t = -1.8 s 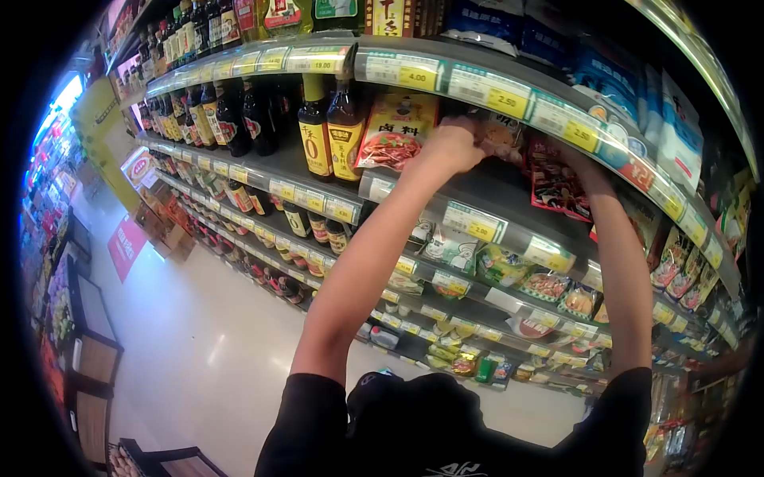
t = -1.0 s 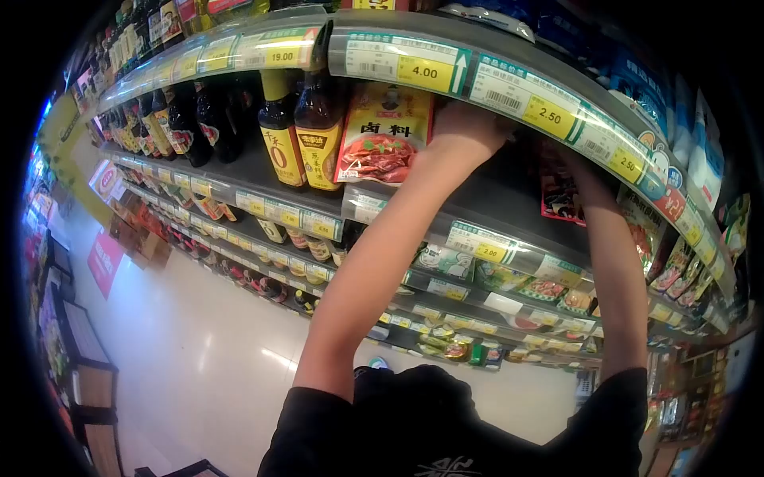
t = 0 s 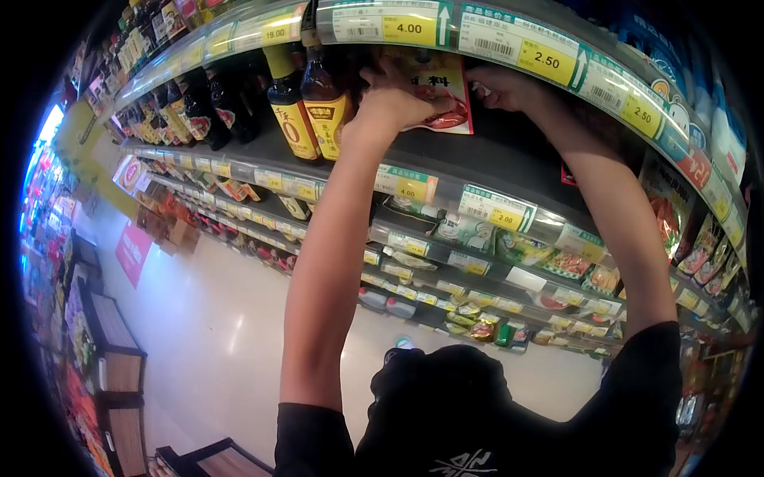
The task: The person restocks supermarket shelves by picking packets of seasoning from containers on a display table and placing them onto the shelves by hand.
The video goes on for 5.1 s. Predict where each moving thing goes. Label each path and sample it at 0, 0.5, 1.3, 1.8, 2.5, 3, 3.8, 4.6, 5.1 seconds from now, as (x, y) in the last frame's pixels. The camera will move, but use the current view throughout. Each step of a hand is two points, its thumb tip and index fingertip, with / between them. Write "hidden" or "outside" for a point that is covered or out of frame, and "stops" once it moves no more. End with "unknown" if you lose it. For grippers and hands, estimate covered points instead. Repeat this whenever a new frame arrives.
yellow and red seasoning packet: (430, 94) (433, 92) (418, 118) (440, 121) (443, 111) (443, 111) (443, 111) hidden hidden
crumpled white paper scrap: (480, 88) (481, 91) (505, 175) (519, 280) (510, 358) hidden hidden outside outside
left hand: (447, 106)/(383, 60) (454, 83)/(428, 56) (434, 54)/(424, 51) (448, 74)/(430, 55) (498, 95)/(481, 73) (534, 220)/(515, 205) (524, 430)/(509, 425) outside outside
right hand: (460, 73)/(467, 78) (463, 68)/(462, 76) (433, 76)/(450, 76) (486, 312)/(484, 245) (505, 368)/(495, 352) (536, 350)/(533, 360) (519, 407)/(510, 410) outside outside

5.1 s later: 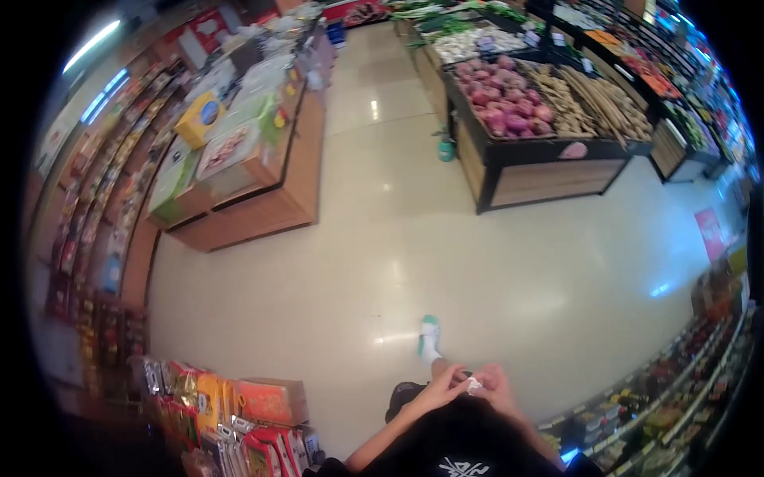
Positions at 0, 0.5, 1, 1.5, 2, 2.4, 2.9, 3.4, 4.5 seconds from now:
crumpled white paper scrap: (474, 384) (404, 312) (360, 288) (303, 211) (285, 197) (275, 167) (262, 151) (226, 153) hidden
left hand: (467, 384)/(464, 368) (397, 317)/(403, 308) (356, 290)/(366, 286) (289, 248)/(289, 252) (282, 226)/(280, 229) (265, 193)/(263, 200) (256, 173)/(254, 178) (208, 154)/(208, 154) (216, 158)/(215, 153)
right hand: (472, 388)/(480, 370) (401, 312)/(407, 297) (358, 282)/(355, 276) (302, 213)/(301, 208) (286, 201)/(279, 198) (272, 172)/(271, 170) (260, 152)/(259, 152) (222, 156)/(224, 156) (219, 158)/(226, 155)

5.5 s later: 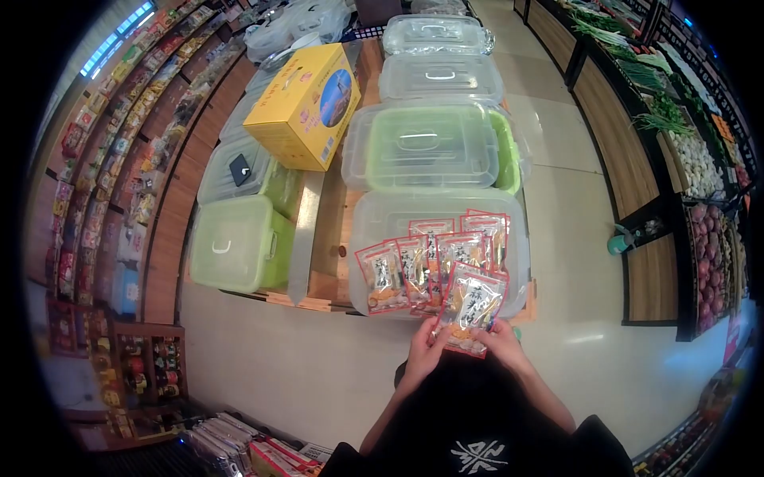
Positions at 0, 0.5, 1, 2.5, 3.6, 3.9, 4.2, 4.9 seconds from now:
red-edged silver seasoning packet: (473, 308) (468, 316) (462, 318) (581, 457) outside outside outside outside
left hand: (449, 330)/(447, 320) (444, 334)/(446, 324) (444, 341)/(444, 329) (583, 462)/(579, 458) outside outside outside outside
right hand: (474, 330)/(471, 321) (469, 341)/(467, 328) (461, 353)/(463, 332) (576, 476)/(578, 469) outside outside outside unknown

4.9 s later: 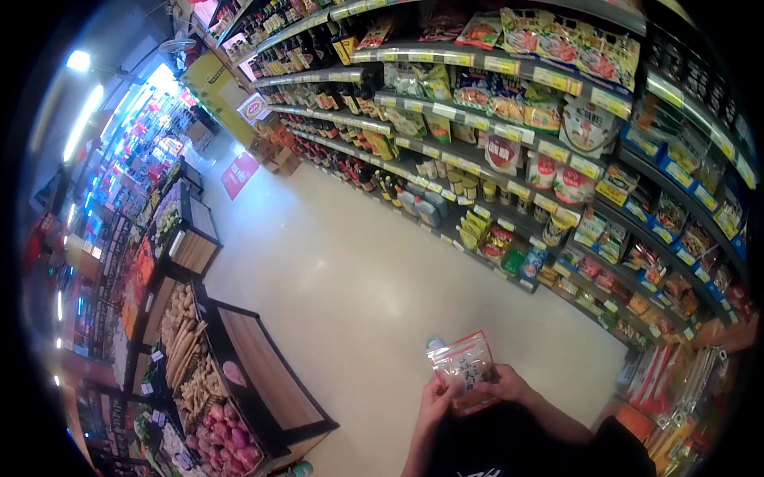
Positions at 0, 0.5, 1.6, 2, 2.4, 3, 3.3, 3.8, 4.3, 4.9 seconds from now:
red-edged silver seasoning packet: (466, 372) (408, 291) (403, 140) (397, 41) (417, 27) (422, 26) (422, 26) (422, 26) hidden hidden
crumpled white paper scrap: hidden hidden (411, 143) hidden hidden hidden (394, 135) (398, 178) (373, 239) (374, 335)
left hand: (459, 384)/(459, 374) (394, 304)/(399, 294) (382, 153)/(386, 151) (380, 57)/(377, 56) (406, 29)/(406, 25) (390, 26)/(389, 22) (387, 146)/(386, 144) (381, 190)/(381, 189) (374, 241)/(369, 240) (376, 340)/(371, 341)
right hand: (476, 388)/(471, 375) (410, 300)/(410, 296) (394, 145)/(410, 133) (390, 56)/(396, 34) (410, 23)/(417, 10) (394, 33)/(397, 22) (399, 142)/(391, 128) (398, 179)/(405, 164) (363, 231)/(358, 229) (377, 331)/(371, 329)

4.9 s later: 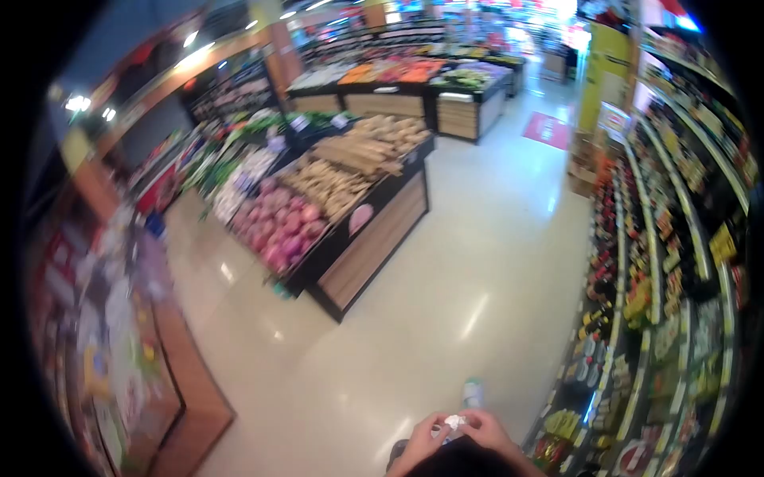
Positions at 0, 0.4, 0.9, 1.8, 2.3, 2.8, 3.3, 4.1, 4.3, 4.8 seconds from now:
crumpled white paper scrap: (455, 422) (411, 424) (366, 417) (253, 459) (216, 452) (191, 445) (168, 439) (140, 429) (138, 422) (131, 398)
left hand: (449, 426)/(447, 418) (405, 428)/(399, 426) (363, 426)/(359, 425) (249, 458)/(252, 460) (233, 457)/(240, 458) (188, 451)/(190, 452) (135, 430)/(139, 421) (136, 430)/(139, 429) (131, 420)/(132, 419) (126, 404)/(125, 404)
right hand: (459, 427)/(460, 417) (417, 427)/(414, 420) (373, 408)/(369, 406) (255, 450)/(256, 451) (229, 454)/(230, 453) (192, 446)/(193, 446) (174, 443)/(176, 447) (142, 430)/(139, 429) (139, 423)/(137, 421) (128, 400)/(132, 396)

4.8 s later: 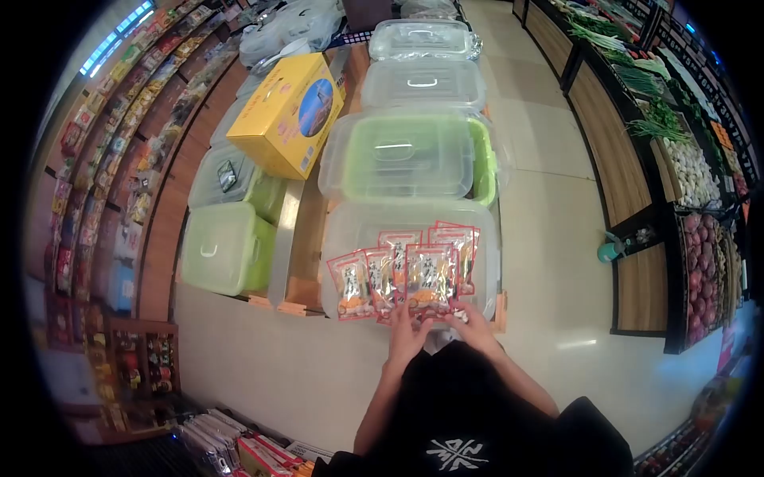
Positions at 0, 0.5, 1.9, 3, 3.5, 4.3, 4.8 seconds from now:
red-edged silver seasoning packet: (430, 279) (439, 280) (419, 292) (404, 330) (397, 378) outside outside
crumpled white paper scrap: (461, 316) (466, 311) hidden (391, 381) (382, 426) outside outside
left hand: (431, 320)/(409, 298) (435, 315)/(423, 302) (397, 321)/(397, 314) (372, 357)/(376, 343) (371, 395)/(379, 387) outside outside
right hand: (448, 317)/(455, 304) (452, 308)/(455, 313) (415, 324)/(421, 313) (396, 358)/(402, 348) (388, 406)/(389, 399) outside outside

